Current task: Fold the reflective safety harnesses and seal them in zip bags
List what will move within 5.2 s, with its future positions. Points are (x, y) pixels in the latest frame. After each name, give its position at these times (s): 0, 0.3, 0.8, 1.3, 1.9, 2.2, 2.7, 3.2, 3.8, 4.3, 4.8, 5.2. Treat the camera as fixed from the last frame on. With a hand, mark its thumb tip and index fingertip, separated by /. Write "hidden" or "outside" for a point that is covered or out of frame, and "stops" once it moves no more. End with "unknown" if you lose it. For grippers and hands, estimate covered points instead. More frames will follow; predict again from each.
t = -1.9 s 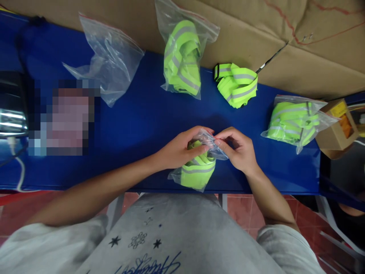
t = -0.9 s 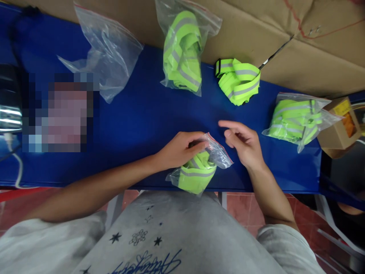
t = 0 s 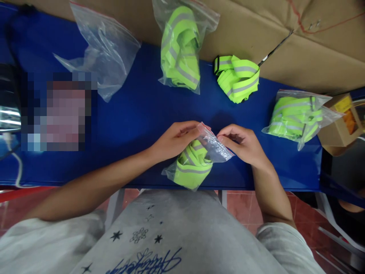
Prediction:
zip bag containing a neon reflective harness: (194, 159) (194, 158) (194, 159) (193, 160) (194, 162) (194, 163) (194, 162) (196, 155) (192, 143) (163, 98) stops
neon reflective harness with black buckle: (237, 78) (237, 78) (237, 78) (237, 78) (237, 78) (237, 78) (237, 78) (237, 78) (237, 78) (237, 78) (238, 110) (228, 131)
left hand: (207, 129)/(210, 133) (202, 126)/(200, 131) (205, 131)/(203, 133) (207, 137)/(204, 136) (209, 142)/(204, 143) (209, 143)/(205, 143) (210, 141)/(206, 142) (202, 123)/(208, 133) (190, 109)/(199, 124) (208, 155)/(218, 144) (202, 135)/(205, 133) (211, 157)/(223, 142)
right hand: (216, 139)/(216, 139) (211, 140)/(211, 134) (210, 142)/(210, 142) (209, 142)/(209, 143) (208, 145)/(208, 144) (208, 145)/(209, 145) (210, 145)/(211, 144) (217, 141)/(219, 144) (221, 135)/(225, 142) (251, 86)/(283, 61) (255, 114)/(263, 105) (249, 141)/(282, 119)

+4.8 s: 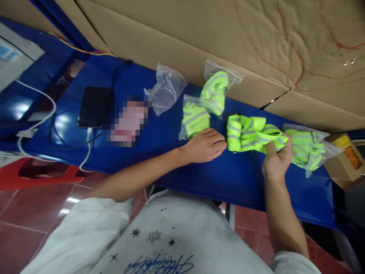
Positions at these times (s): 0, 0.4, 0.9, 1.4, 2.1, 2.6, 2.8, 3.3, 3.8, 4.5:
zip bag containing a neon reflective harness: (196, 119) (196, 119) (192, 130) (246, 117) (243, 121) stops
neon reflective harness with black buckle: (253, 134) (246, 148) (252, 153) (239, 169) (237, 169) (228, 169) (230, 170) (237, 167) (251, 179) (253, 180)
left hand: (224, 149)/(225, 148) (227, 170)/(238, 157) (194, 155)/(201, 155) (245, 134)/(244, 140) (207, 186)/(218, 164) (171, 183)/(181, 166) (198, 192)/(212, 173) (180, 169)/(183, 167) (209, 170)/(219, 167) (215, 162)/(215, 159)
right hand: (266, 139)/(272, 133) (261, 159)/(288, 145) (221, 170)/(226, 151) (212, 186)/(208, 169) (212, 186)/(212, 165) (211, 181)/(212, 162) (210, 183)/(212, 162) (234, 172)/(233, 161) (230, 175)/(240, 159) (221, 164)/(219, 155)

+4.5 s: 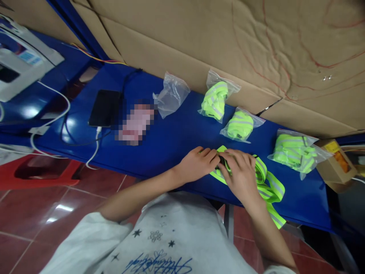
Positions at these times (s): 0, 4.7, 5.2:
neon reflective harness with black buckle: (251, 175) (237, 163) (224, 155)
left hand: (216, 161)/(216, 159) (184, 138)/(193, 110) (211, 144)/(230, 128)
right hand: (221, 163)/(220, 154) (297, 175)/(309, 158) (243, 151)/(243, 132)

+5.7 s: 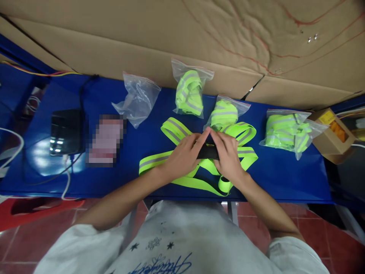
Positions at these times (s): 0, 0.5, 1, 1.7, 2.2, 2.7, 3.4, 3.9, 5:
neon reflective harness with black buckle: (205, 156) (216, 153) (210, 139) (210, 132) (209, 133) (216, 138) (206, 144) (207, 140) (215, 130)
left hand: (203, 154)/(210, 128) (226, 166)/(224, 118) (208, 74)/(211, 98) (222, 98)/(218, 93) (227, 118)/(226, 83) (235, 134)/(240, 123) (219, 103)/(224, 104) (216, 94)/(226, 96) (224, 123)/(235, 130)
right hand: (217, 151)/(211, 131) (228, 131)/(261, 78) (252, 105)/(215, 111) (230, 97)/(223, 100) (233, 108)/(217, 92) (228, 108)/(229, 88) (227, 133)/(221, 82) (216, 104)/(210, 84) (236, 106)/(226, 84)

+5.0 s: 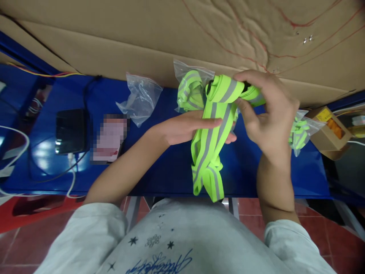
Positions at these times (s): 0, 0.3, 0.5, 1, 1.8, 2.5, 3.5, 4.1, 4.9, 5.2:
neon reflective harness with black buckle: (217, 126) (206, 129) (205, 128) (215, 123) (204, 121) (214, 122) (205, 117) (215, 117) (207, 103) (214, 132)
left hand: (225, 118)/(235, 125) (221, 95)/(230, 106) (219, 99)/(226, 101) (226, 115)/(232, 110) (215, 97)/(222, 101) (224, 128)/(223, 117) unknown
right hand: (236, 102)/(227, 81) (222, 120)/(207, 95) (227, 124)/(211, 90) (230, 107)/(224, 104) (227, 122)/(206, 107) (215, 116)/(219, 104) (217, 118)/(202, 96) (215, 116)/(220, 96) (226, 112)/(237, 71) (216, 137)/(217, 108)

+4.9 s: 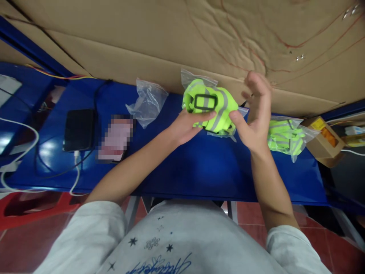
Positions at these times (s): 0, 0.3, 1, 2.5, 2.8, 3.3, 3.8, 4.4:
neon reflective harness with black buckle: (212, 109) (216, 135) (231, 129) (225, 140) (221, 145) (224, 140) (213, 150) (212, 157)
clear zip bag with red seal: (148, 103) (148, 103) (156, 96) (193, 135) (186, 143) (186, 140) (181, 145) (184, 166)
left hand: (220, 113)/(219, 105) (225, 147)/(219, 106) (171, 104)/(145, 76) (206, 157)/(214, 126) (207, 160)/(208, 130) (206, 154)/(204, 128) (210, 157)/(206, 138) (209, 167)/(206, 160)
right hand: (229, 116)/(239, 82) (219, 140)/(220, 114) (234, 128)/(233, 123) (220, 142)/(222, 130) (216, 152)/(218, 137) (219, 147)/(225, 132) (210, 156)/(207, 141) (206, 155)/(206, 149)

